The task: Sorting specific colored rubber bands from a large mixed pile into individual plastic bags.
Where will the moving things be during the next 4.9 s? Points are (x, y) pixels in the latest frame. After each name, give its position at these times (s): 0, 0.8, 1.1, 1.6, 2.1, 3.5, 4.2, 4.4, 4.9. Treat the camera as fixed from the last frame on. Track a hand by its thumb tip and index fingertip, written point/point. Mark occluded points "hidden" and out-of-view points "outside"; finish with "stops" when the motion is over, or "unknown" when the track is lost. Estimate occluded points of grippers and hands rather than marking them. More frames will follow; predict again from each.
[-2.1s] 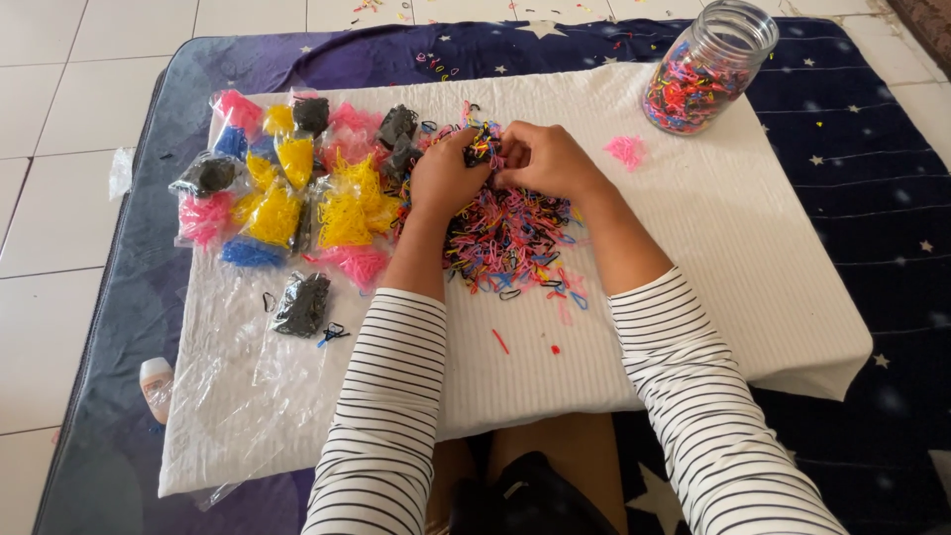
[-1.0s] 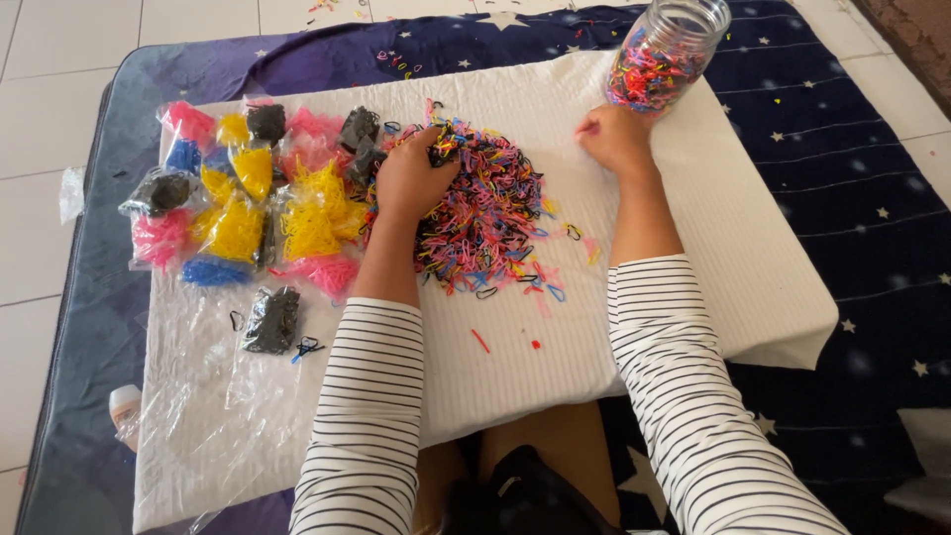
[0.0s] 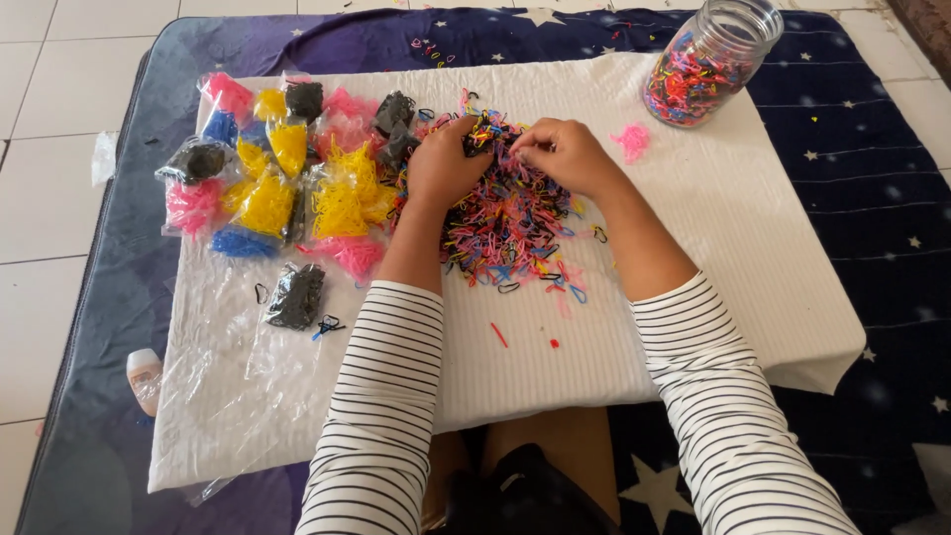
left hand: (489, 156)/(479, 122) (491, 164)/(486, 128) (491, 167)/(482, 123) (492, 168)/(485, 131) (495, 172)/(490, 133) (483, 127)/(485, 128) (497, 135)/(491, 128) (498, 141)/(490, 130) (497, 147)/(484, 132)
right hand: (519, 154)/(512, 154) (529, 137)/(517, 132) (600, 115)/(587, 114) (600, 127)/(597, 123) (505, 148)/(508, 123) (544, 128)/(535, 120) (529, 123)/(523, 117) (541, 120)/(534, 117) (609, 143)/(609, 127)

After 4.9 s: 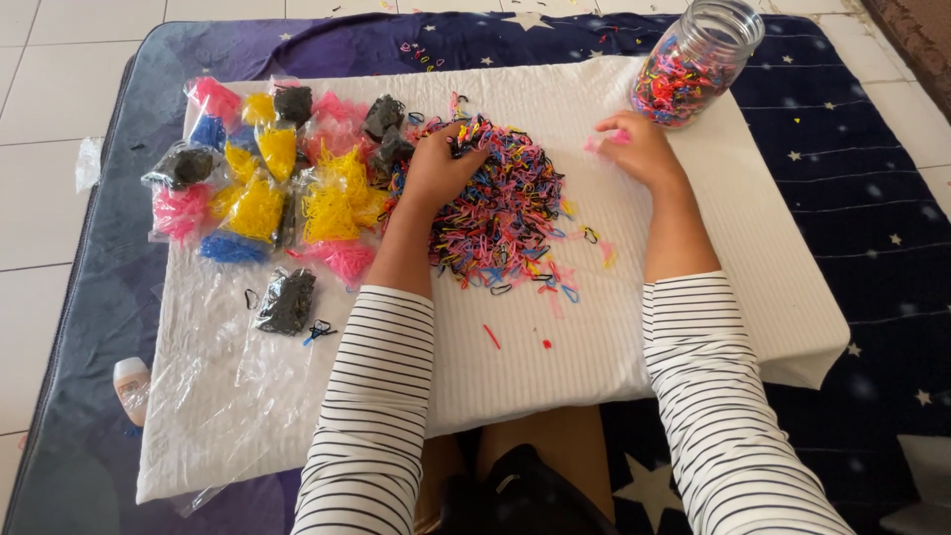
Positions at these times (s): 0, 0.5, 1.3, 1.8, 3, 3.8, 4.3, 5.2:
left hand: (486, 147)/(473, 132) (478, 135)/(462, 124) (489, 146)/(472, 128) (510, 164)/(500, 129) (507, 136)/(500, 147) (463, 123)/(471, 119) (482, 248)/(504, 169) (425, 85)/(433, 89)
right hand: (596, 143)/(595, 127) (544, 142)/(539, 140) (511, 149)/(504, 146) (509, 152)/(507, 149) (515, 116)/(509, 121) (586, 133)/(584, 125) (589, 128)/(587, 124) (420, 244)/(405, 208)

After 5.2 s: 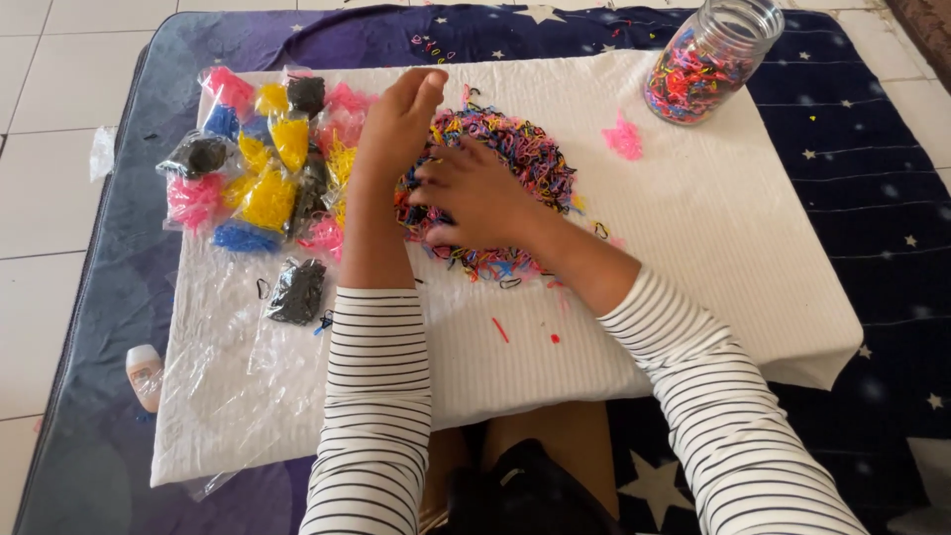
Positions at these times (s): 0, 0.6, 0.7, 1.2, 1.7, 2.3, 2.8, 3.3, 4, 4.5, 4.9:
pile of mixed-color rubber bands: (493, 190) (486, 210) (491, 209) (502, 201) (496, 199) stops
left hand: (438, 77)/(445, 81) (444, 113)/(451, 116) (462, 128)/(459, 129) (485, 110)/(468, 106) (456, 128)/(455, 118) (462, 130)/(464, 122) (461, 135)/(465, 124) (466, 136)/(466, 126) (475, 137)/(472, 133) (477, 148)/(476, 133) (475, 149)/(474, 134)
right hand: (429, 239)/(415, 202) (485, 184)/(477, 171) (502, 187)/(492, 164) (485, 188)/(470, 153) (499, 160)/(483, 145) (508, 141)/(507, 132) (508, 125)/(499, 119) (510, 128)/(502, 118) (558, 108)/(559, 103) (564, 131)/(557, 122) (559, 126)/(553, 120)

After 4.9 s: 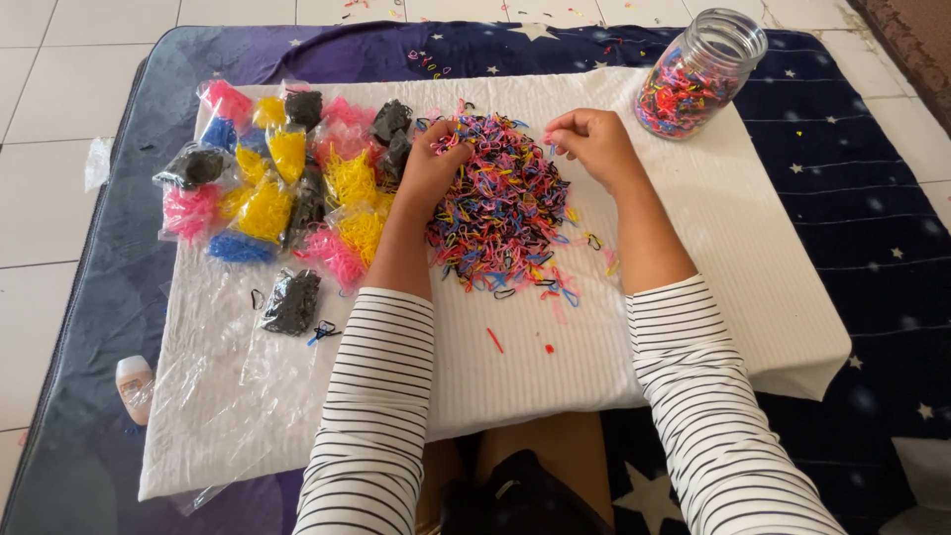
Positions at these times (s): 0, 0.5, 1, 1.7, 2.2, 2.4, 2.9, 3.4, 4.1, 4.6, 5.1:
left hand: (470, 158)/(469, 144) (469, 156)/(469, 143) (489, 153)/(479, 154) (480, 150)/(476, 154) (477, 147)/(472, 154) (477, 151)/(474, 155) (478, 152)/(474, 156) (489, 154)/(483, 157) (485, 153)/(482, 157) stops
right hand: (552, 137)/(546, 131) (537, 141)/(536, 131) (493, 143)/(488, 135) (593, 158)/(589, 134) (539, 131)/(534, 126) (514, 163)/(492, 146) (540, 134)/(536, 127) (502, 149)/(500, 147) (615, 132)/(612, 122) (591, 149)/(589, 123) (540, 154)/(541, 150)

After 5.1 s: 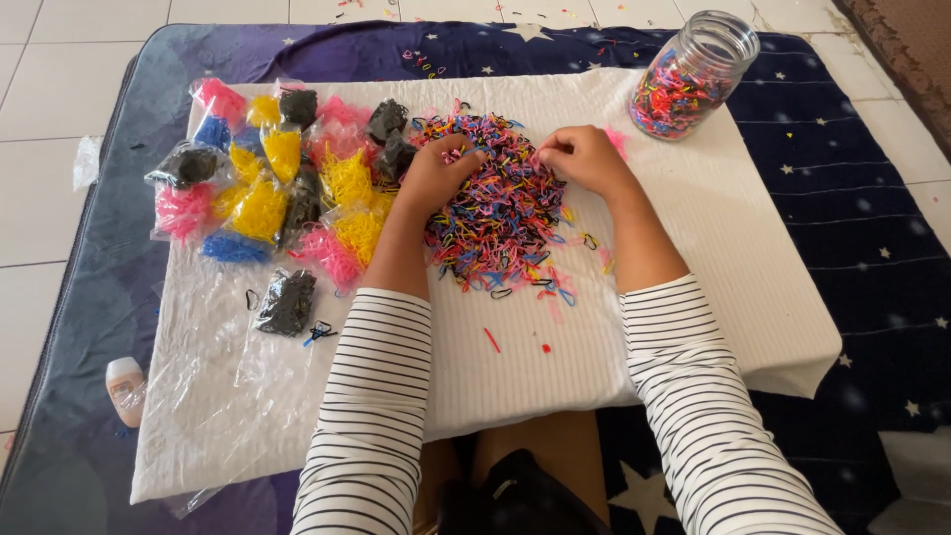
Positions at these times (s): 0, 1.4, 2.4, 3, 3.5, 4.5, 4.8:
left hand: (475, 157)/(473, 165) (485, 156)/(482, 157) (487, 151)/(481, 155) stops
right hand: (537, 158)/(537, 154) (581, 133)/(584, 135) (509, 173)/(503, 161) (517, 132)/(512, 124) (473, 147)/(462, 145) (503, 131)/(497, 135) (592, 133)/(592, 129)

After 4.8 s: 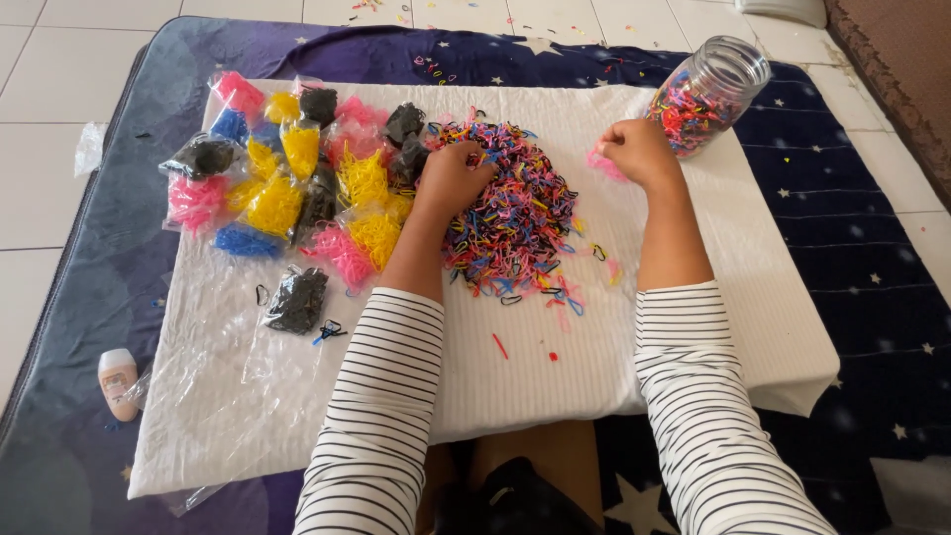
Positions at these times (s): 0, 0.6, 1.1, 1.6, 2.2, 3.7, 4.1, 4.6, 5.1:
pile of mixed-color rubber bands: (505, 208) (503, 211) (502, 215) (502, 210) (498, 221) (509, 220) (507, 227) (504, 218) (503, 217)
small bunch of pink rubber bands: (608, 162) (608, 162) (608, 162) (608, 162) (608, 162) (608, 162) (608, 162) (592, 156) (594, 141)
left hand: (495, 167)/(487, 159) (488, 165)/(482, 162) (493, 166)/(487, 165) (493, 169)/(486, 162) (471, 133)/(472, 132) (490, 157)/(490, 139) (487, 156)/(489, 141) stops
right hand: (599, 149)/(599, 145) (595, 139)/(592, 135) (515, 146)/(513, 144) (599, 148)/(596, 147) (449, 133)/(438, 130) (557, 160)/(545, 139) (526, 174)/(495, 149) (588, 159)/(581, 140) (625, 120)/(612, 112)

